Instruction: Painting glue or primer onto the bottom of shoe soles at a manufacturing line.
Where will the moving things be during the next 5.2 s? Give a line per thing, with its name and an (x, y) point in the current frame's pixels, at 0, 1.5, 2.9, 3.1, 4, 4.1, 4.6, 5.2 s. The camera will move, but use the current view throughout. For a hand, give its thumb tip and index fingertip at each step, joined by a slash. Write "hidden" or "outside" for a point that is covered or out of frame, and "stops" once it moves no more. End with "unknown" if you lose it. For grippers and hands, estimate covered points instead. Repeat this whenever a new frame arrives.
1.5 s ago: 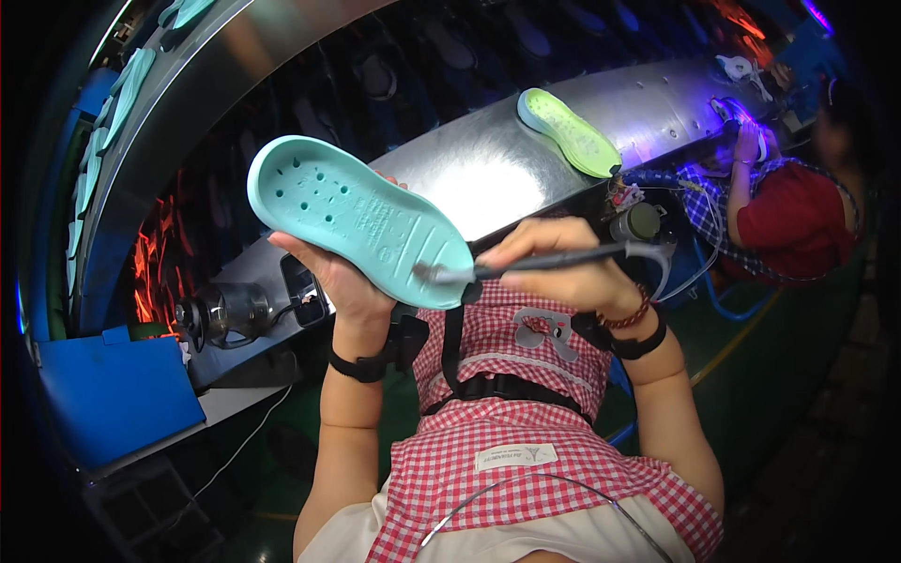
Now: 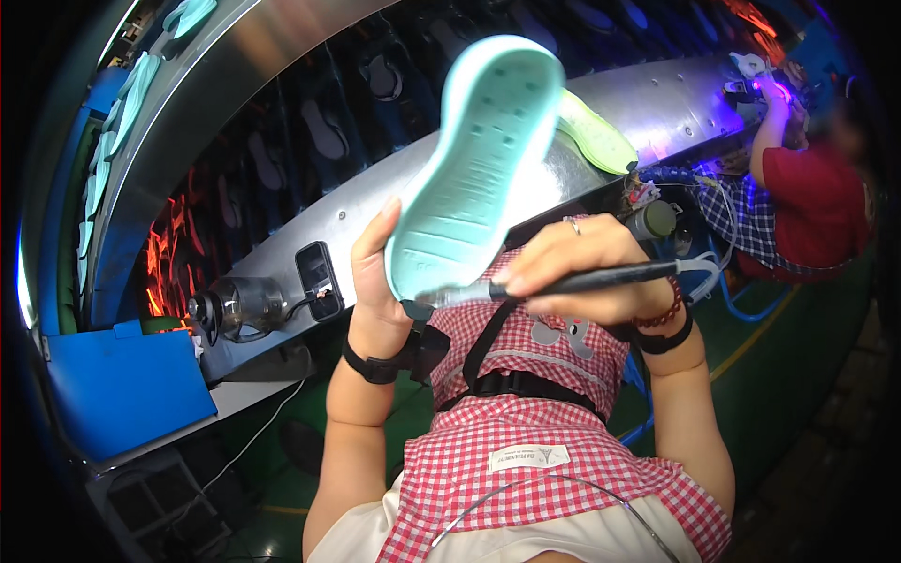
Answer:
turquoise shoe sole: (472, 169) (499, 211) (464, 194) (466, 196) (488, 191) (486, 186) (335, 7) hidden
black glue brush with tube: (549, 284) (539, 244) (494, 272) (536, 224) (572, 182) (550, 237) (623, 203) (597, 191)
left hand: (384, 201)/(441, 180) (446, 217)/(483, 213) (427, 204)/(456, 194) (417, 206)/(458, 195) (428, 205)/(478, 194) (428, 203)/(480, 193) (250, 37)/outside unknown
right hand: (535, 310)/(521, 290) (529, 246)/(515, 238) (499, 273)/(487, 243) (543, 222)/(513, 212) (572, 182)/(552, 167) (548, 237)/(527, 219) (672, 208)/(640, 192) (644, 179)/(602, 181)

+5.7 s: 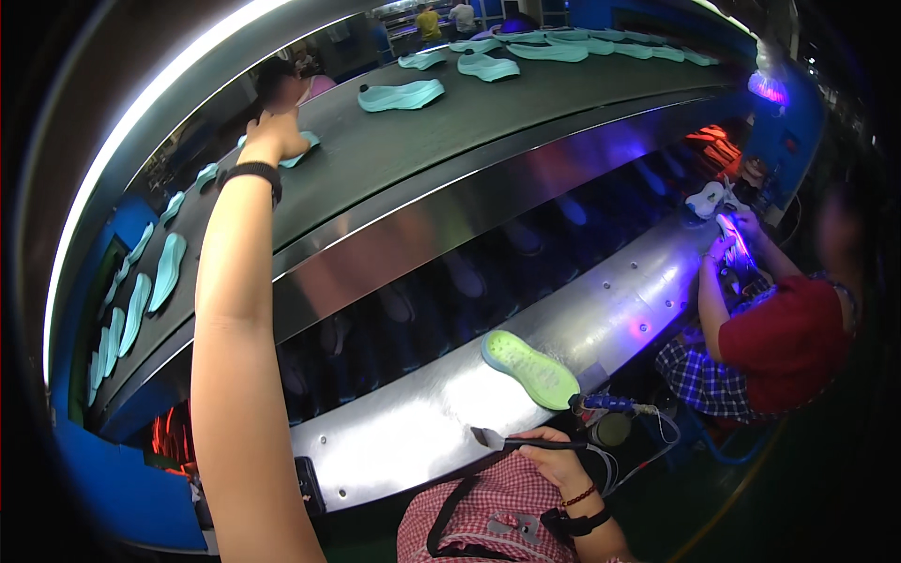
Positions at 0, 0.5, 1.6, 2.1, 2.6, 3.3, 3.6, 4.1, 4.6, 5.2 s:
turquoise shoe sole: (291, 146) (311, 161) (429, 484) (410, 483) (390, 477) (351, 464) (397, 442) (445, 489) (422, 490) (392, 489)
black glue brush with tube: (524, 442) (534, 442) (449, 464) (443, 519) (436, 532) (446, 521) (438, 526) (452, 542) (477, 539) (448, 514)
left hand: (302, 146)/(292, 106) (313, 185)/(294, 172) (370, 469)/(426, 466) (351, 469)/(402, 462) (330, 472)/(381, 457) (287, 473)/(336, 444) (348, 476)/(395, 460) (385, 505)/(425, 494) (351, 495)/(393, 490) (330, 469)/(396, 457)
right hand: (523, 448)/(519, 434) (533, 448)/(528, 437) (437, 469)/(434, 456) (430, 528)/(422, 517) (422, 544)/(409, 531) (442, 532)/(429, 520) (429, 534)/(419, 521) (448, 553)/(434, 547) (473, 548)/(457, 543) (433, 522)/(428, 508)

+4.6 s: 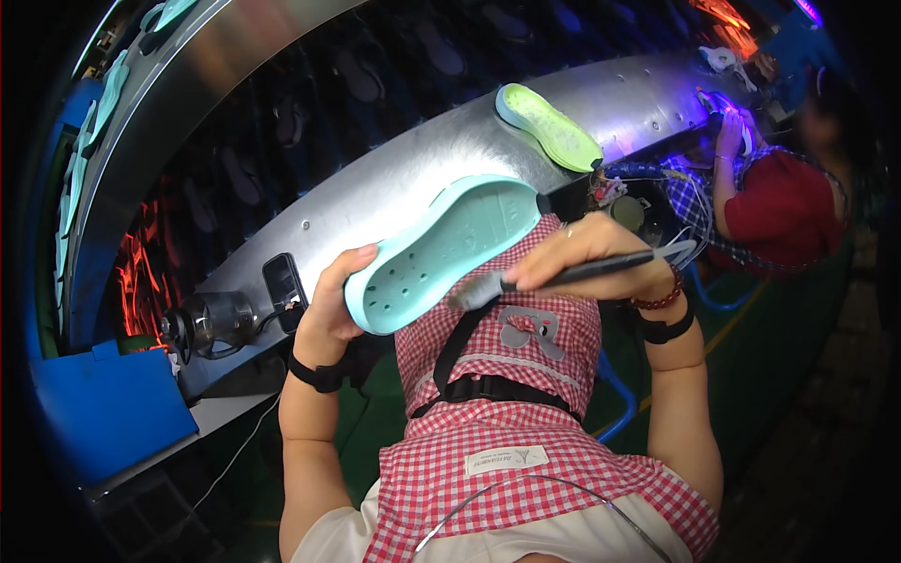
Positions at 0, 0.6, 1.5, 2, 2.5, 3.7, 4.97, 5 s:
turquoise shoe sole: (443, 251) (403, 256) (356, 238) (388, 180) (395, 162) (459, 240) (453, 209) (453, 209)
black glue brush with tube: (552, 276) (506, 246) (509, 304) (497, 282) (508, 270) (562, 271) (486, 202) (486, 202)
left hand: (361, 249)/(411, 245) (327, 224)/(418, 190) (261, 253)/(341, 176) (323, 232)/(385, 177) (327, 210)/(388, 169) (408, 226)/(436, 234) (421, 214)/(444, 223) (422, 214)/(444, 223)
right hand: (545, 296)/(527, 285) (485, 261)/(475, 242) (496, 328)/(475, 313) (484, 294)/(471, 274) (489, 291)/(473, 273) (560, 295)/(534, 287) (454, 220)/(453, 222) (453, 220)/(452, 222)

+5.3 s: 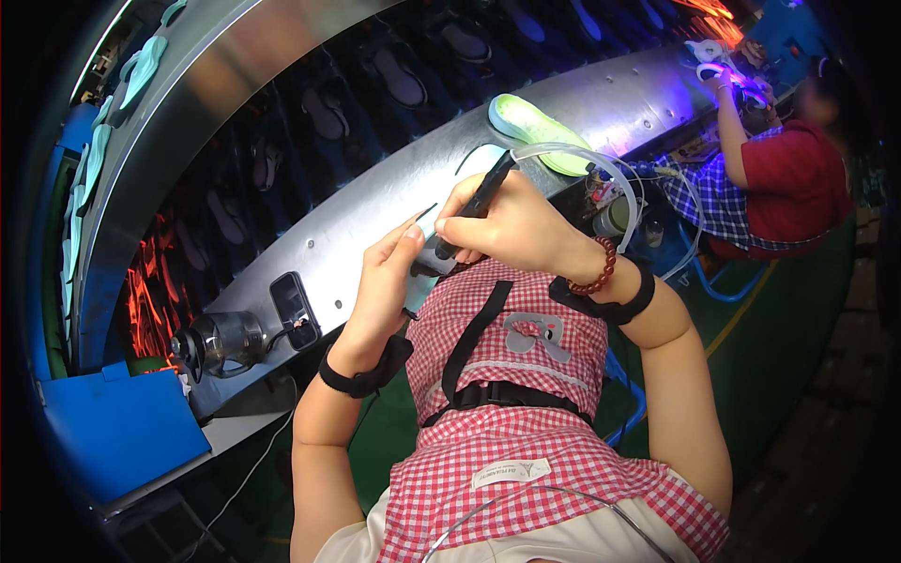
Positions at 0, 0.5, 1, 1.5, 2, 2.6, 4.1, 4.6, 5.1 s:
turquoise shoe sole: (441, 225) (432, 231) (420, 216) (427, 210) (427, 207) (445, 214) (448, 228) (445, 231) (437, 232)
black glue brush with tube: (472, 210) (506, 168) (493, 276) (474, 295) (504, 275) (497, 292) (508, 273) (498, 273) (513, 183)
left hand: (417, 228)/(443, 223) (396, 235)/(419, 223) (364, 227)/(411, 218) (362, 226)/(412, 215) (372, 229)/(419, 211) (391, 235)/(431, 222) (388, 236)/(437, 230) (391, 240)/(438, 234) (392, 244)/(432, 232)
right hand: (444, 229)/(444, 232) (481, 173)/(478, 180) (487, 290)/(468, 273) (489, 313)/(466, 305) (499, 287)/(490, 270) (483, 291)/(479, 283) (503, 283)/(489, 271) (499, 280)/(485, 262) (499, 184)/(496, 167)

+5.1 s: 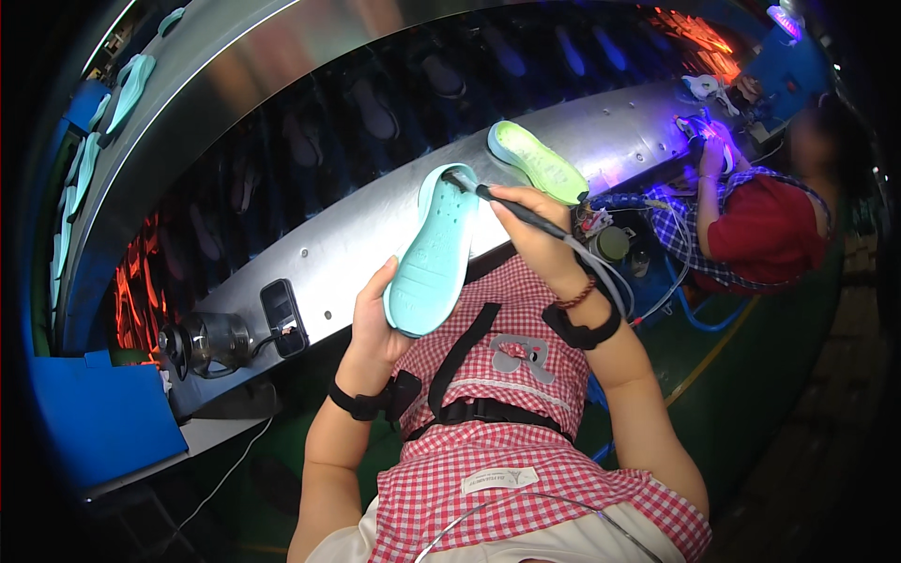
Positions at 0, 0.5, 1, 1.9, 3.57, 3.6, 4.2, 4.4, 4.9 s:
turquoise shoe sole: (434, 249) (426, 247) (360, 202) hidden (171, 39) stops
turquoise shoe sole: hidden hidden outside outside outside outside outside (261, 30) (406, 264)
black glue brush with tube: (510, 207) (460, 258) (563, 207) (563, 199) (523, 195) (522, 199) (525, 207) (528, 197) (473, 217)
left hand: (390, 258)/(429, 250) (407, 254)/(426, 238) (301, 231)/(341, 209) outside outside outside (230, 13)/(231, 14) (251, 105)/(270, 73) (331, 259)/(403, 223)
right hand: (496, 207)/(494, 191) (451, 267)/(450, 237) (609, 211)/(574, 194) (565, 206)/(564, 189) (527, 198)/(519, 187) (526, 199)/(518, 189) (531, 207)/(524, 194) (534, 198)/(525, 185) (474, 221)/(461, 206)

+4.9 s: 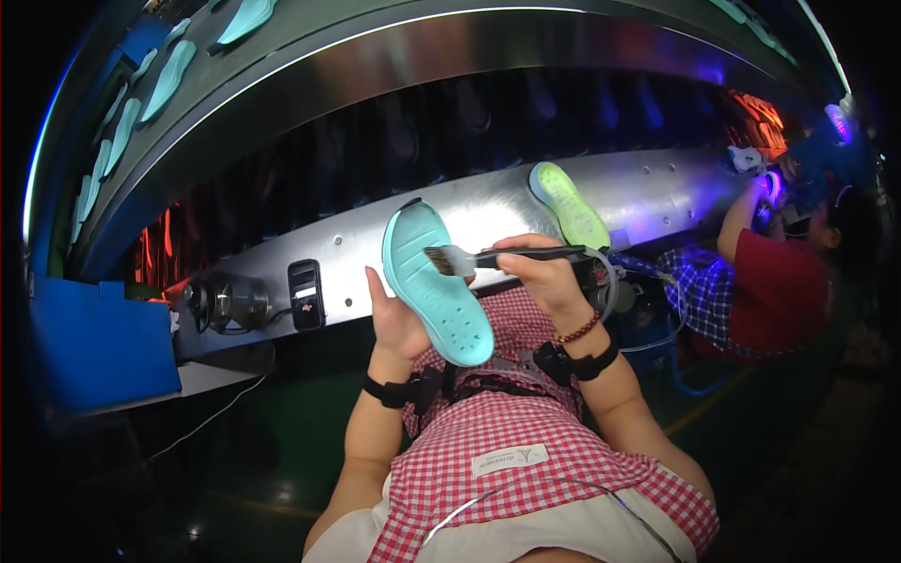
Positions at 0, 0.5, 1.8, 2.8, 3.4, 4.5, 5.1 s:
turquoise shoe sole: (436, 283) (448, 291) (380, 275) (464, 246) (468, 306) (396, 289) (378, 290)
black glue brush with tube: (504, 258) (459, 262) (511, 296) (514, 322) (535, 329) (495, 363) (506, 353)
left hand: (371, 265)/(442, 247) (386, 278)/(430, 250) (304, 289)/(361, 229) (405, 279)/(444, 259) (413, 303)/(450, 304) (331, 278)/(399, 245) (289, 296)/(361, 235)
right hand: (504, 262)/(496, 245) (445, 271)/(438, 257) (498, 311)/(486, 292) (498, 347)/(483, 329) (535, 351)/(514, 343) (485, 368)/(474, 360) (492, 367)/(479, 352)

